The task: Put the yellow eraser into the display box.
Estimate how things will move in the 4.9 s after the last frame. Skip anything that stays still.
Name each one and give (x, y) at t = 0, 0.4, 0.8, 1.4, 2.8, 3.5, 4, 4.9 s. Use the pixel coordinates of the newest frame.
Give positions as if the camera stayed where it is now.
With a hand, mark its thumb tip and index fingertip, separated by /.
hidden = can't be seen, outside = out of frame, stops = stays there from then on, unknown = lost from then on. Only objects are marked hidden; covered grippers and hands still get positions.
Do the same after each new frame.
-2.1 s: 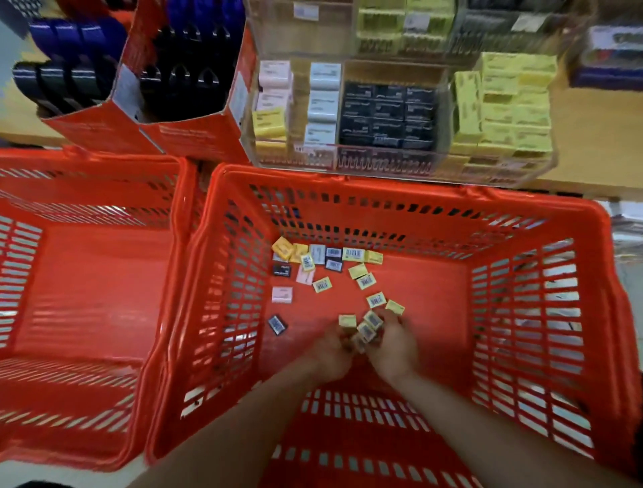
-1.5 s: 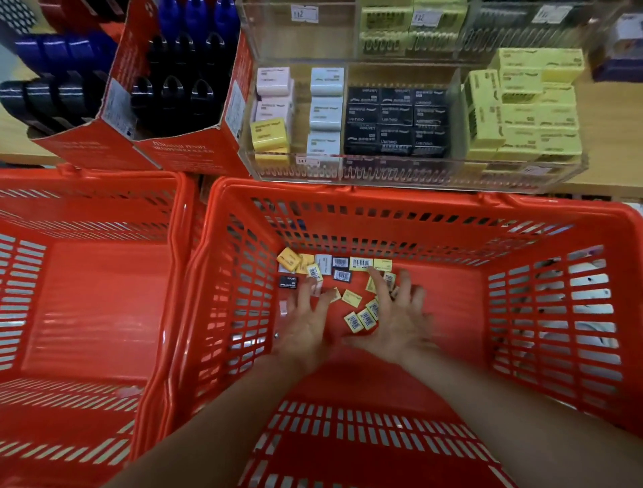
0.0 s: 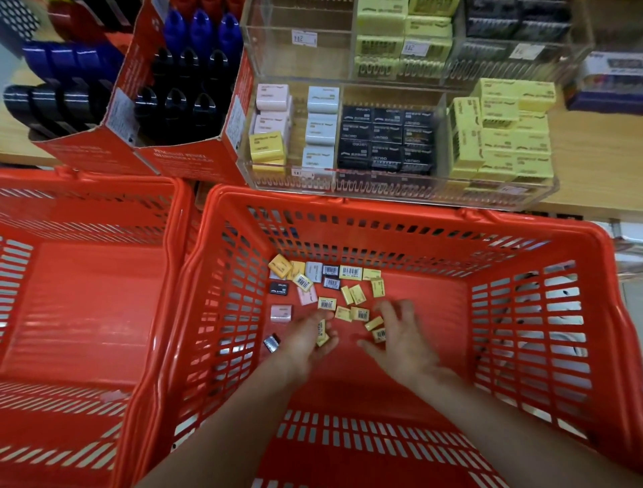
handful of yellow erasers: (321, 333) (314, 345) (323, 312) (299, 313) hidden hidden hidden (495, 65)
left hand: (333, 313)/(333, 317) (323, 326)/(327, 316) (322, 282)/(343, 292) (325, 318)/(318, 311) unknown
right hand: (358, 345)/(372, 307) (360, 318)/(357, 296) (333, 315)/(329, 284) (340, 314)/(340, 283) unknown

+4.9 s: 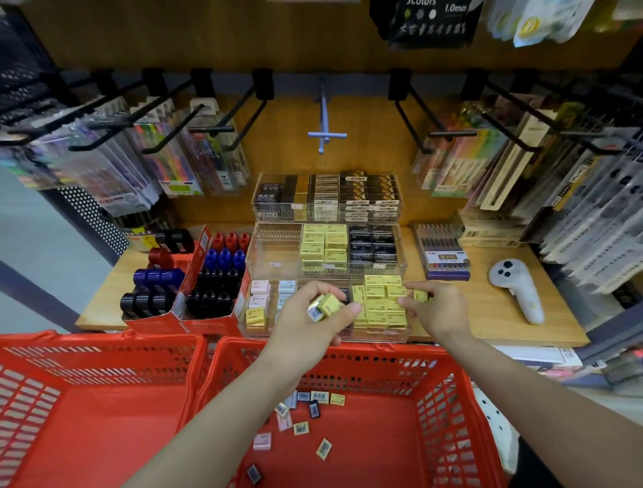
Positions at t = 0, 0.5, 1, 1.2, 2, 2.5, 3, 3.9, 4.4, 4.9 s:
handful of yellow erasers: (323, 307) (322, 310) (357, 333) (350, 327) (334, 321) (327, 322) (359, 344) (328, 322) (347, 320) (349, 312)
small yellow eraser: hidden hidden hidden hidden hidden hidden (395, 307) (417, 303) (396, 319) (396, 318)
left hand: (358, 302)/(346, 299) (357, 310)/(348, 305) (388, 317)/(388, 322) (377, 308)/(378, 317) (359, 306)/(354, 316) (354, 308)/(349, 316) (386, 315)/(394, 325) (351, 322)/(334, 288) (363, 320)/(344, 299) (366, 314)/(349, 294)
right hand: (397, 298)/(404, 284) (416, 282)/(419, 285) (376, 293)/(365, 296) (370, 306)/(362, 289) (388, 315)/(393, 294) (387, 306)/(382, 291) (397, 293)/(383, 255) (424, 308)/(424, 293) (400, 309)/(405, 291) (394, 308)/(405, 289)

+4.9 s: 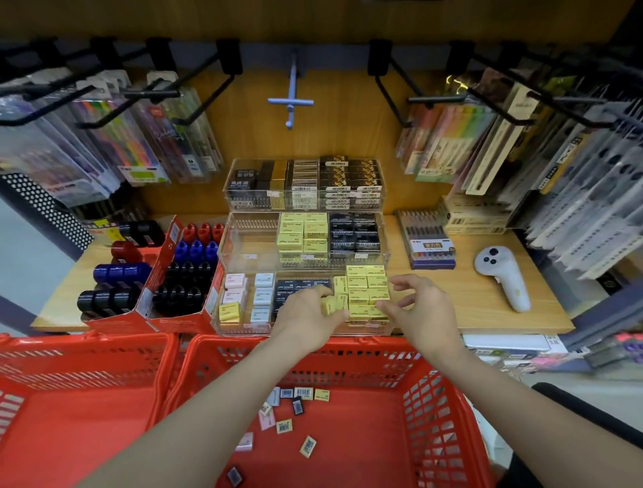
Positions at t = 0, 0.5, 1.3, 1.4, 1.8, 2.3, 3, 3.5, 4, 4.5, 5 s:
handful of yellow erasers: (331, 305) (330, 348) (292, 313) (294, 316) (328, 320) (327, 316) (303, 327) (326, 320) (326, 330) (308, 332) (310, 341)
small yellow eraser: hidden (354, 344) (373, 311) (365, 311) (364, 309) hidden hidden hidden hidden hidden hidden
small yellow eraser: hidden hidden hidden hidden hidden hidden (403, 304) (383, 310) (379, 306) hidden hidden
small yellow eraser: hidden hidden hidden hidden hidden hidden hidden hidden hidden (387, 320) (374, 314)
left hand: (347, 307)/(331, 285) (371, 374)/(349, 340) (320, 318)/(317, 303) (318, 323)/(317, 309) (342, 329)/(343, 320) (350, 328)/(350, 312) (313, 307)/(331, 305) (352, 327)/(345, 300) (340, 334)/(348, 303) (320, 325)/(312, 284) (318, 324)/(329, 308)
right hand: (378, 299)/(389, 279) (320, 357)/(342, 330) (375, 308)/(385, 306) (366, 306)/(377, 307) (361, 319)/(374, 306) (362, 304)/(366, 300) (404, 302)/(409, 300) (387, 317)/(392, 305) (387, 309)/(395, 305) (369, 338)/(370, 301) (358, 320)/(362, 294)

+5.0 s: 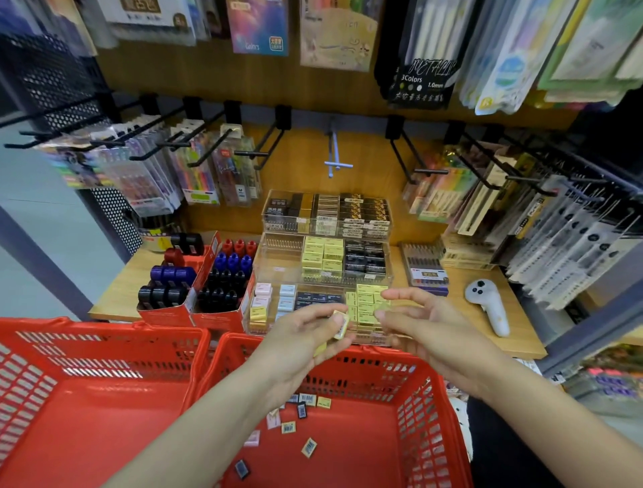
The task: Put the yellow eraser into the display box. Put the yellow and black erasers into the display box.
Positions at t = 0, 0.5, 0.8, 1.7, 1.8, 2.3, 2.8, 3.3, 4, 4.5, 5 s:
handful of yellow erasers: (335, 329) (349, 330) (339, 338) (349, 302) (349, 295) (366, 288) (366, 286) hidden hidden hidden hidden
small yellow eraser: (383, 312) (406, 327) (419, 307) (423, 316) (429, 309) (400, 298) (405, 296) (388, 295) (367, 295) stops
left hand: (342, 316)/(349, 307) (379, 337)/(376, 317) (351, 303)/(355, 307) (359, 312)/(354, 294) (357, 301)/(352, 288) (369, 291)/(364, 277) (367, 284)/(355, 278) (382, 298)/(381, 295) (353, 318)/(349, 285) (352, 316)/(348, 290) (267, 434)/(269, 406)
right hand: (372, 313)/(374, 298) (373, 317)/(373, 335) (389, 303)/(383, 305) (399, 313)/(399, 300) (407, 305)/(408, 294) (386, 295)/(387, 284) (383, 291)/(392, 287) (381, 308)/(391, 273) (363, 297)/(370, 284) (369, 292)/(372, 288) (339, 429)/(336, 410)

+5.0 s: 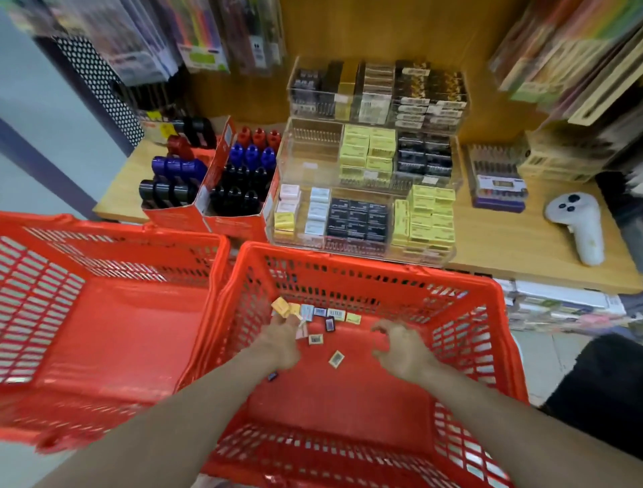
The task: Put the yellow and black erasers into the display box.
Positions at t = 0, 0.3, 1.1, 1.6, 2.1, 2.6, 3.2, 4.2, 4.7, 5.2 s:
small yellow eraser: hidden hidden hidden hidden hidden hidden hidden (441, 234) (448, 237) (460, 216)
black eraser: (330, 324) (330, 324) (332, 331) (315, 347) hidden hidden hidden (482, 261) (491, 244) (498, 231)
long yellow eraser: (337, 314) (337, 314) hidden hidden (284, 331) (283, 329) (290, 331) (389, 230) (419, 219) (418, 213)
small yellow eraser: hidden hidden (298, 344) (318, 336) (286, 348) (280, 344) hidden (348, 241) (387, 222) (387, 216)
left hand: (295, 346)/(296, 320) (303, 340)/(323, 318) (306, 335)/(309, 329) (325, 321)/(330, 322) (296, 348)/(303, 341) (294, 342)/(275, 319) (289, 329)/(286, 323) (390, 222)/(382, 210) (425, 211)/(426, 201) (426, 203)/(421, 196)
right hand: (371, 348)/(368, 329) (341, 352)/(339, 309) (328, 331)/(330, 317) (316, 362)/(325, 320) (331, 351)/(328, 330) (326, 327)/(319, 312) (300, 321)/(301, 310) (445, 210)/(418, 231) (460, 214)/(444, 238) (458, 223)/(460, 205)

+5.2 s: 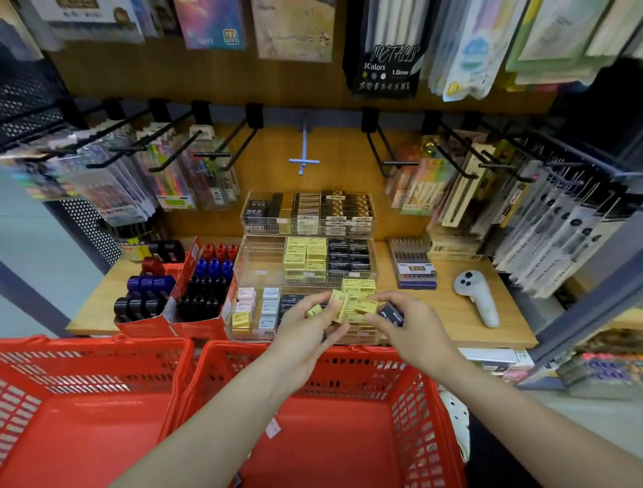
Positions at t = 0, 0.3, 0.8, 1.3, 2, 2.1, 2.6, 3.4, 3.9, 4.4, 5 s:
small yellow eraser: (367, 306) (374, 299) (370, 294) (370, 293) (370, 293) (370, 293) (370, 293) hidden hidden hidden hidden
black eraser: (392, 315) (398, 303) (392, 299) (418, 291) (295, 314) (291, 317) (294, 319) hidden hidden hidden hidden
long yellow eraser: (339, 306) (315, 301) (323, 299) (303, 296) (255, 300) (256, 301) (261, 307) (302, 308) (327, 257) (315, 260) (307, 258)
small yellow eraser: (314, 311) (293, 304) (302, 303) (280, 300) (227, 306) (229, 306) (235, 311) (272, 307) (284, 286) (278, 274) (309, 272)
left hand: (340, 299)/(339, 292) (313, 298)/(312, 294) (320, 300)/(317, 296) (299, 298)/(296, 294) (248, 302)/(247, 298) (249, 302)/(248, 299) (257, 309)/(254, 303) (296, 307)/(297, 301) (290, 279)/(290, 269) (285, 280)/(285, 275) (309, 278)/(312, 274)
right hand: (365, 311)/(366, 297) (376, 303)/(380, 292) (368, 298)/(376, 287) (407, 296)/(405, 289) (292, 304)/(293, 307) (290, 310)/(294, 312) (301, 315)/(302, 309) (307, 321)/(307, 298) (330, 259)/(336, 246) (318, 257)/(325, 246) (309, 284)/(313, 274)

